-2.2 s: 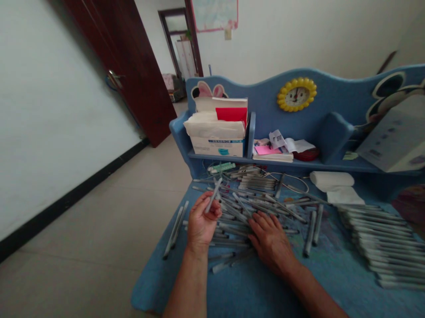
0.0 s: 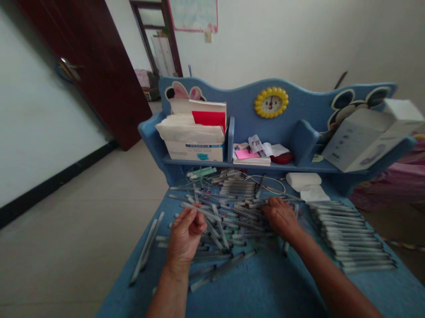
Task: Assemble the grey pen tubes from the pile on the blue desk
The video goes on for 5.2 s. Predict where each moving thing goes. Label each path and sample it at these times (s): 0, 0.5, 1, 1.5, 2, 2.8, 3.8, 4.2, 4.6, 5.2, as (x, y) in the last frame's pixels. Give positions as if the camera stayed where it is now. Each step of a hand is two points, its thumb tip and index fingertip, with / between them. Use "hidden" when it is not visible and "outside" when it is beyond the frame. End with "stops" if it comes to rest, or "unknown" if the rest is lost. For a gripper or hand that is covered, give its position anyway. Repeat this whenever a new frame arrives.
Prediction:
grey pen tube: (200, 212) (202, 212) (202, 211) (199, 212) (197, 212) (206, 220) (231, 229) (240, 251) (228, 250) (185, 227)
thin pen refill: hidden hidden hidden hidden hidden (254, 193) (248, 220) (255, 247) hidden hidden
loose pile of grey pen tubes: (236, 223) (230, 223) (227, 223) (227, 223) (229, 223) (217, 226) (217, 226) (217, 226) (217, 226) (230, 228)
left hand: (198, 211)/(200, 207) (199, 212)/(201, 208) (198, 211)/(200, 208) (196, 211)/(198, 208) (197, 211)/(200, 209) (216, 222)/(218, 214) (233, 234)/(236, 234) (249, 257)/(249, 261) (242, 258)/(243, 257) (184, 220)/(185, 210)
right hand: (268, 211)/(267, 216) (256, 210)/(252, 207) (243, 208)/(241, 202) (237, 211)/(235, 206) (246, 195)/(243, 196) (256, 216)/(259, 224) (267, 216)/(271, 227) (269, 243)/(270, 260) (268, 223)/(260, 218) (240, 201)/(235, 193)

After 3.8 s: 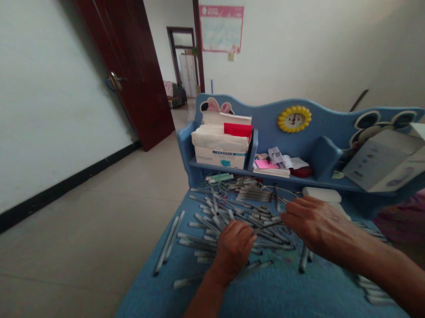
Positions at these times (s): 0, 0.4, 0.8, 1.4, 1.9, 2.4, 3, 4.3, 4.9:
grey pen tube: (252, 231) (261, 253) (252, 249) (213, 222) (207, 220) (211, 219) (213, 220) (203, 222) (204, 221)
thin pen refill: (271, 223) (279, 249) hidden hidden hidden hidden hidden hidden hidden
loose pile of grey pen tubes: (239, 226) (239, 226) (239, 226) (246, 233) (246, 229) (242, 228) (244, 227) (244, 228) (245, 221)
left hand: (254, 236)/(256, 237) (271, 260)/(271, 264) (266, 258)/(266, 258) (213, 216)/(213, 207) (205, 213)/(205, 206) (210, 212)/(211, 207) (213, 212)/(214, 207) (202, 214)/(202, 207) (202, 213)/(203, 206)
right hand: (291, 221)/(295, 233) (294, 247)/(295, 263) (291, 229)/(282, 224) (257, 207)/(252, 199) (261, 212)/(259, 206) (242, 211)/(241, 202) (241, 214)/(242, 203) (246, 214)/(241, 205) (230, 254)/(226, 240)

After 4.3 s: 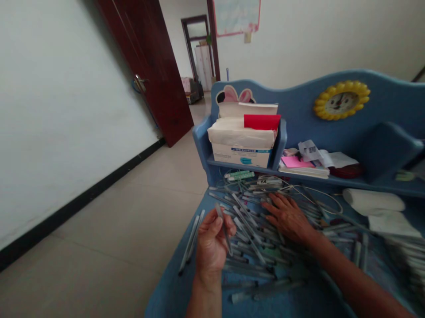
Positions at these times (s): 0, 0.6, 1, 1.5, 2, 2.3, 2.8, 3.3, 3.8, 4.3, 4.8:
grey pen tube: (224, 229) (225, 227) (226, 227) (229, 228) (226, 228) (224, 227) (233, 229) (240, 232) (262, 241) (276, 258) (279, 259)
small black pen tip: hidden hidden hidden hidden hidden hidden hidden hidden (312, 245) (313, 259) (299, 258)
loose pile of grey pen tubes: (269, 234) (272, 230) (272, 229) (274, 230) (274, 229) (274, 229) (276, 227) (274, 222) stops
left hand: (222, 220)/(223, 211) (222, 219)/(223, 210) (225, 219)/(225, 210) (229, 221)/(228, 211) (226, 220)/(225, 210) (224, 219)/(223, 210) (233, 221)/(233, 211) (241, 223)/(240, 213) (266, 241)/(265, 231) (283, 264)/(284, 259) (285, 271)/(289, 265)
right hand: (270, 215)/(264, 205) (254, 261)/(248, 244) (256, 282)/(247, 261) (277, 301)/(269, 279) (279, 247)/(274, 238) (274, 264)/(267, 252) (283, 262)/(282, 270) (287, 256)/(283, 264) (316, 250)/(312, 242) (316, 264)/(314, 260) (302, 264)/(299, 259)

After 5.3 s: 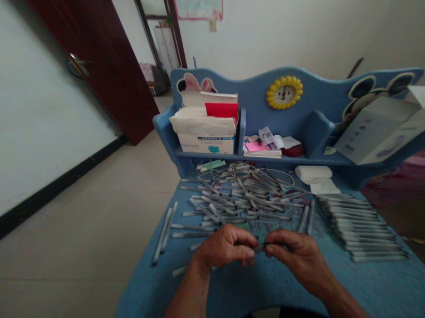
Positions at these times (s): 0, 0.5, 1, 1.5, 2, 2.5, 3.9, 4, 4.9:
grey pen tube: (251, 249) (261, 254) (266, 261) (268, 263) (266, 259) (267, 259) (265, 250) (266, 248) (258, 236)
small black pen tip: (264, 247) (271, 254) (278, 262) (279, 265) (282, 261) hidden hidden hidden hidden
left hand: (255, 258)/(258, 256) (261, 268)/(265, 266) (267, 273)/(273, 273) (274, 280)/(275, 276) (269, 276)/(274, 271) (267, 275)/(272, 269) (270, 261)/(272, 265) (273, 259)/(275, 263) (263, 236)/(263, 241)
right hand: (266, 248)/(266, 253) (274, 259)/(270, 261) (281, 262)/(287, 275) (282, 263)/(293, 282) (282, 266)/(282, 265) (281, 258)/(286, 269) (279, 250)/(286, 261) (280, 247)/(287, 260) (268, 231)/(276, 246)

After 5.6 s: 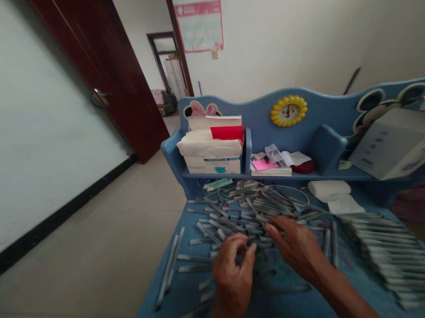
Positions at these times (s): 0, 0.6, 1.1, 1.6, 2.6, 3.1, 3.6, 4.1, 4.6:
grey pen tube: (244, 247) (232, 240) (231, 234) (229, 233) (257, 245) (260, 253) (260, 255) (262, 253) (264, 253)
left hand: (250, 248)/(248, 245) (241, 239)/(236, 234) (238, 236)/(235, 232) (227, 230)/(226, 229) (249, 237)/(246, 233) (253, 243)/(248, 241) (255, 246)/(254, 247) (259, 246)/(256, 246) (260, 244)/(257, 245)
right hand: (268, 229)/(268, 231) (264, 256)/(247, 246) (271, 219)/(271, 223) (283, 217)/(281, 216) (283, 275)/(290, 278) (284, 279)/(288, 283) (283, 282)/(282, 289) (282, 275)/(283, 280) (279, 273)/(280, 280)

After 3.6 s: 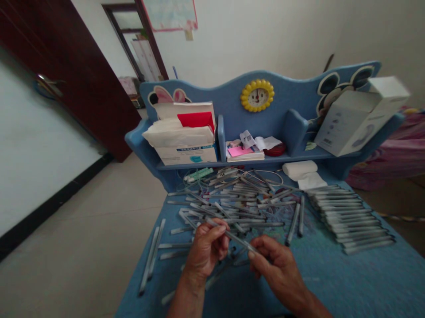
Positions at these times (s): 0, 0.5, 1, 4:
grey pen tube: (231, 235) (234, 233) (236, 233) (354, 222)
left hand: (227, 228)/(227, 229) (231, 227)/(229, 228) (232, 226)/(230, 227) (264, 290)/(263, 296)
right hand: (250, 254)/(250, 260) (250, 248)/(252, 253) (248, 247)/(250, 253) (346, 218)/(335, 210)

